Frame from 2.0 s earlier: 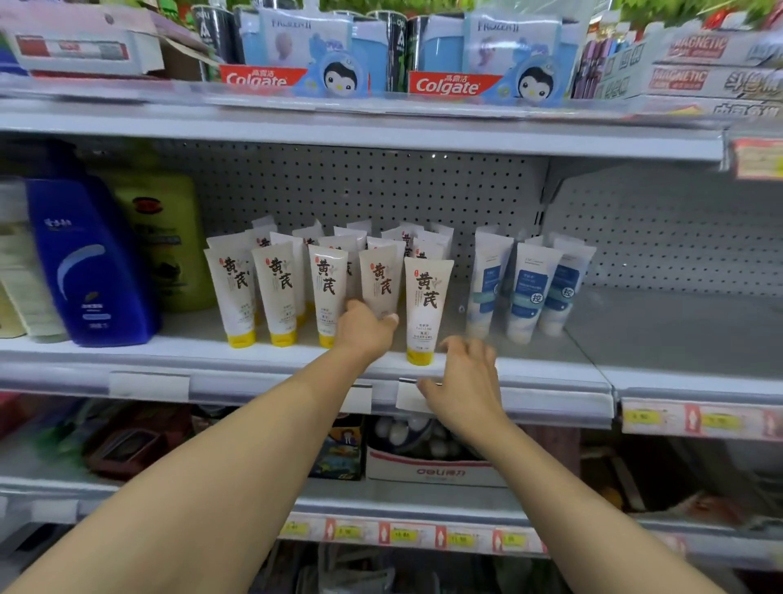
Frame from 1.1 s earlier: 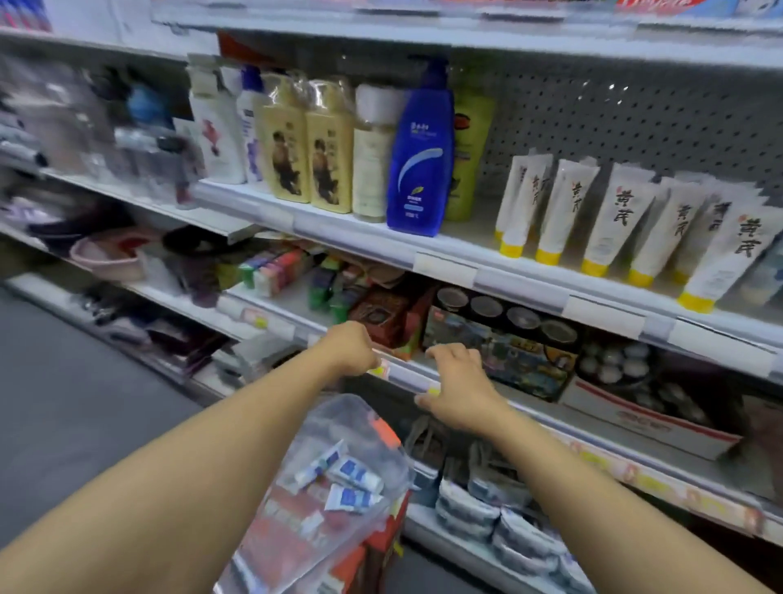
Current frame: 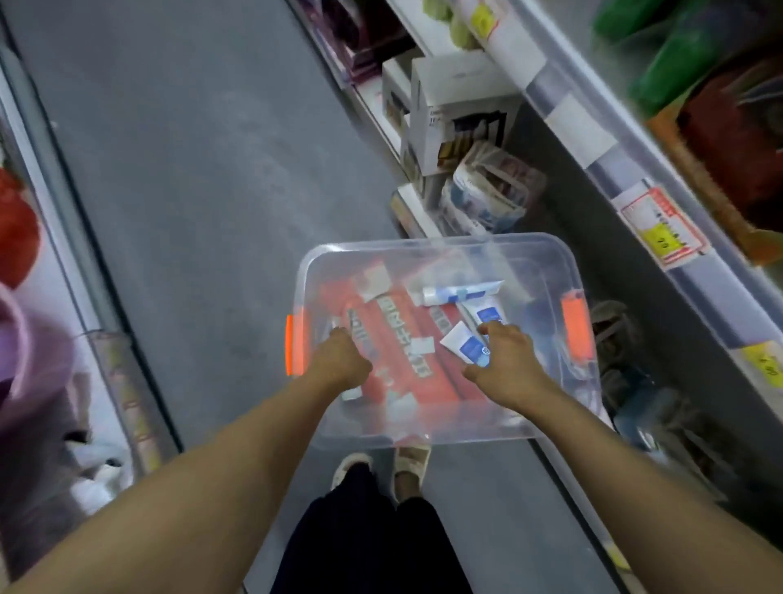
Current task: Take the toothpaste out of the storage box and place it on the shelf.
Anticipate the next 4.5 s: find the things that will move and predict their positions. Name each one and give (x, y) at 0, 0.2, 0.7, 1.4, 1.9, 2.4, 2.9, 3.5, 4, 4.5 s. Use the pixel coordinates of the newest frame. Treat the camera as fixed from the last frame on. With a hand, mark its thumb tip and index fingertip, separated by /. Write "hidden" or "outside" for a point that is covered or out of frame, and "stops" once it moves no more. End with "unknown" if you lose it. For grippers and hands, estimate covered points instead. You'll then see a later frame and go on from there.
white tube with blue label: (351, 391) (351, 391) (371, 341) (390, 334) (390, 330) (384, 313) (419, 222) hidden hidden hidden
white tube with blue label: (466, 347) (466, 347) (466, 347) (464, 345) (443, 363) (465, 316) (635, 237) hidden hidden hidden
left hand: (365, 365)/(341, 341) (369, 366)/(339, 348) (377, 367)/(352, 353) (399, 359)/(378, 345) (394, 351)/(382, 337) (390, 337)/(377, 316) (420, 273)/(410, 228) unknown
right hand: (462, 366)/(479, 329) (462, 362)/(475, 327) (465, 364)/(477, 335) (473, 371)/(482, 346) (462, 376)/(462, 349) (457, 348)/(468, 329) (575, 289)/(623, 256) unknown

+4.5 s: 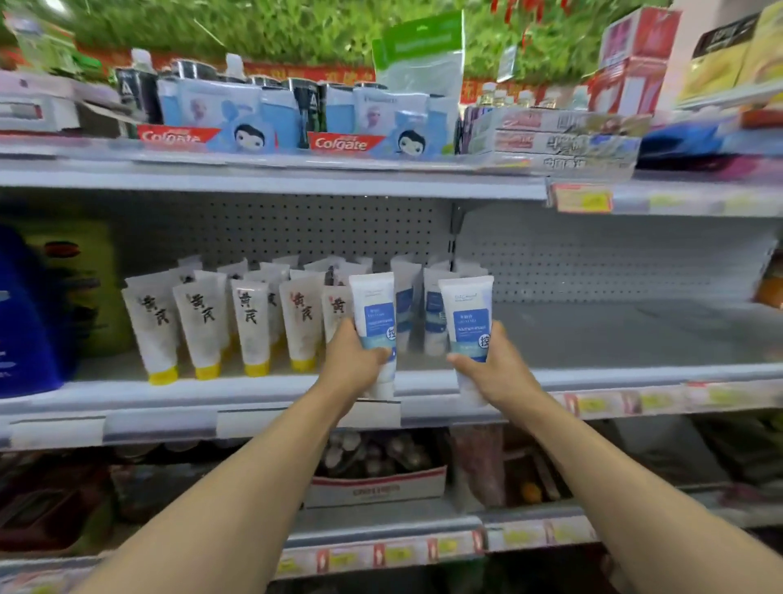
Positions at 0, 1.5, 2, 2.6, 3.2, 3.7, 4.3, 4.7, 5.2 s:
white tube with blue label: (378, 327) (407, 325) stops
white tube with blue label: (470, 325) (484, 309) stops
left hand: (390, 349)/(375, 325) (416, 303)/(396, 286) (416, 285)/(391, 261) (195, 355)/(170, 319) outside outside outside outside outside
right hand: (449, 350)/(467, 331) (467, 333)/(485, 323) (454, 365)/(470, 328) (242, 402)/(258, 335) outside outside outside outside outside

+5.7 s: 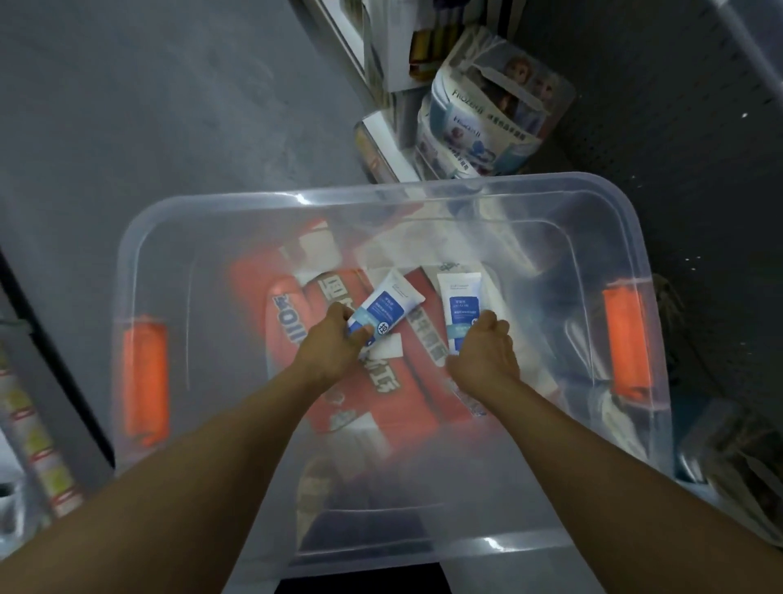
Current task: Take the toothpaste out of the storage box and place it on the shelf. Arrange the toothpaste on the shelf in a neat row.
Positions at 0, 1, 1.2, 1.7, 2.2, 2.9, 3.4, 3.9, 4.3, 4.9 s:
white tube with blue label: (383, 310) (368, 270) hidden hidden hidden hidden hidden hidden hidden hidden
white tube with blue label: (461, 312) outside hidden hidden hidden hidden hidden hidden hidden hidden
left hand: (370, 324)/(355, 319) (314, 383)/(300, 266) unknown
right hand: (448, 361)/(479, 320) (689, 436)/outside unknown

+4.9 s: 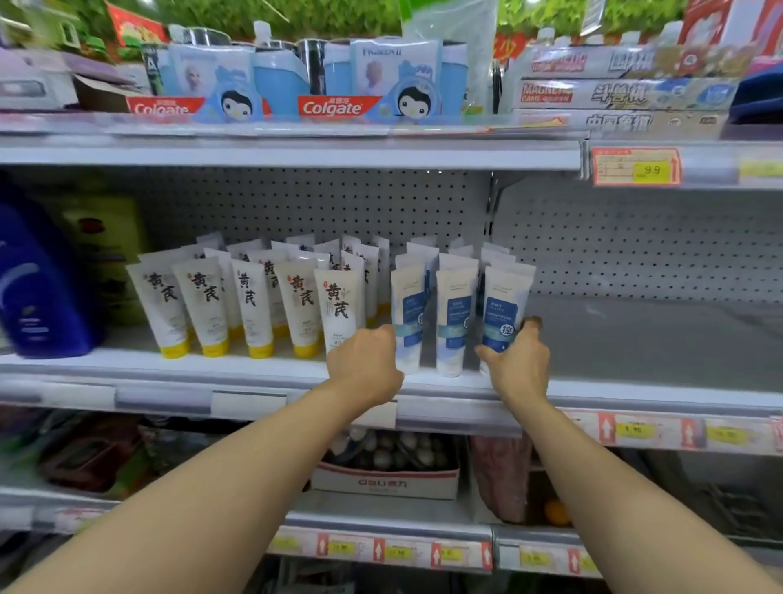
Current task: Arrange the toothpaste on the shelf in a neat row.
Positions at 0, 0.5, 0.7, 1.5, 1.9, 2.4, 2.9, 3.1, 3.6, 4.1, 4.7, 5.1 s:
white tube with yellow cap: (160, 307) (160, 307) (160, 307) (160, 307) (157, 300) (160, 308) (138, 306) (134, 306) (126, 304) (115, 301) (111, 300) (75, 287)
white tube with yellow cap: (206, 306) (206, 306) (206, 306) (206, 306) (201, 304) (211, 309) (207, 312) (204, 311) (194, 312) (187, 311) (182, 317) (182, 317)
left hand: (395, 363)/(387, 341) (330, 361)/(330, 339) (261, 357)/(264, 334) (134, 311)/(125, 277) (154, 293)/(132, 260) (156, 290)/(153, 287) (144, 291)/(145, 277) (143, 290)/(144, 279) (142, 291)/(147, 279) (141, 291)/(143, 278) (144, 293)/(154, 272) (196, 261)/(187, 238)
right hand: (476, 346)/(514, 331) (421, 354)/(454, 313) (329, 364)/(364, 308) (186, 315)/(206, 260) (185, 284)/(183, 238) (189, 274)/(184, 259) (180, 279)/(188, 265) (178, 279)/(186, 263) (173, 281)/(183, 269) (177, 284)/(184, 263) (190, 278)/(192, 244) (273, 269)/(264, 241)

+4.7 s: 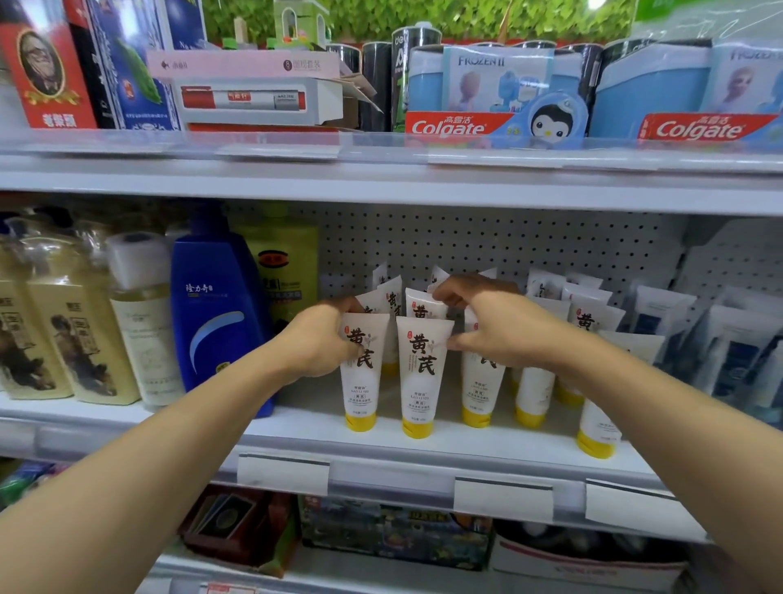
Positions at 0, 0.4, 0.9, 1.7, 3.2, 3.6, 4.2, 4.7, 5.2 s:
white tube with yellow cap: (362, 370) (387, 372) (387, 372) (387, 372) (387, 372) (387, 372) (387, 372) (387, 372) (358, 368)
white tube with yellow cap: (608, 410) (608, 410) (608, 410) (608, 410) (617, 392) (613, 392) (612, 411) stops
left hand: (363, 350)/(366, 322) (460, 319)/(439, 287) (500, 335)/(498, 324) (493, 346)/(492, 339) (565, 355)/(558, 322) (568, 360)/(564, 348) (502, 333)/(514, 297) (381, 335)/(392, 296) (358, 344)/(367, 314)
right hand: (439, 337)/(428, 291) (546, 329)/(520, 291) (545, 323)/(525, 311) (566, 339)/(545, 316) (655, 355)/(624, 325) (639, 356)/(613, 339) (589, 334)/(569, 291) (475, 336)/(460, 298) (418, 341)/(419, 324)

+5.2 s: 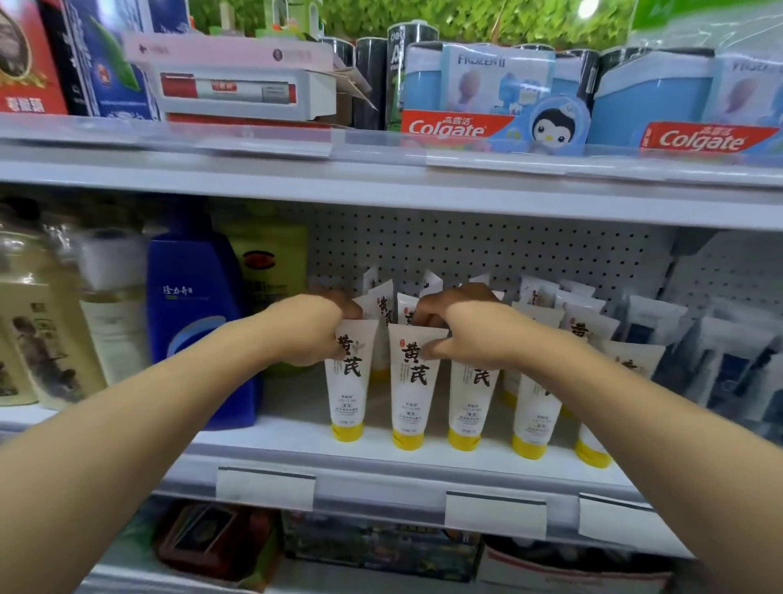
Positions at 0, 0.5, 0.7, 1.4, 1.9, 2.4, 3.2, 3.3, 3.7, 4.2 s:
white tube with yellow cap: (378, 312) (378, 312) (378, 312) (356, 313) (358, 313) (352, 315) hidden hidden hidden hidden
white tube with yellow cap: (614, 340) (614, 340) (614, 340) (614, 340) (614, 340) (614, 340) (614, 340) (614, 340) (595, 325) (616, 325)
left hand: (349, 352)/(359, 320) (347, 352)/(351, 326) (360, 315)/(352, 301) (353, 313)/(357, 307) (356, 309)/(360, 305) (397, 289)/(397, 287) (474, 326)/(478, 317) (472, 327)/(479, 316) (494, 296)/(495, 291) (490, 277)/(503, 276)
right hand: (412, 350)/(414, 331) (403, 346)/(409, 337) (401, 336)/(402, 319) (415, 317)/(419, 316) (413, 317)/(411, 318) (439, 289)/(426, 289) (537, 330)/(547, 335) (537, 329)/(536, 331) (582, 318)/(606, 320) (602, 330)/(605, 332)

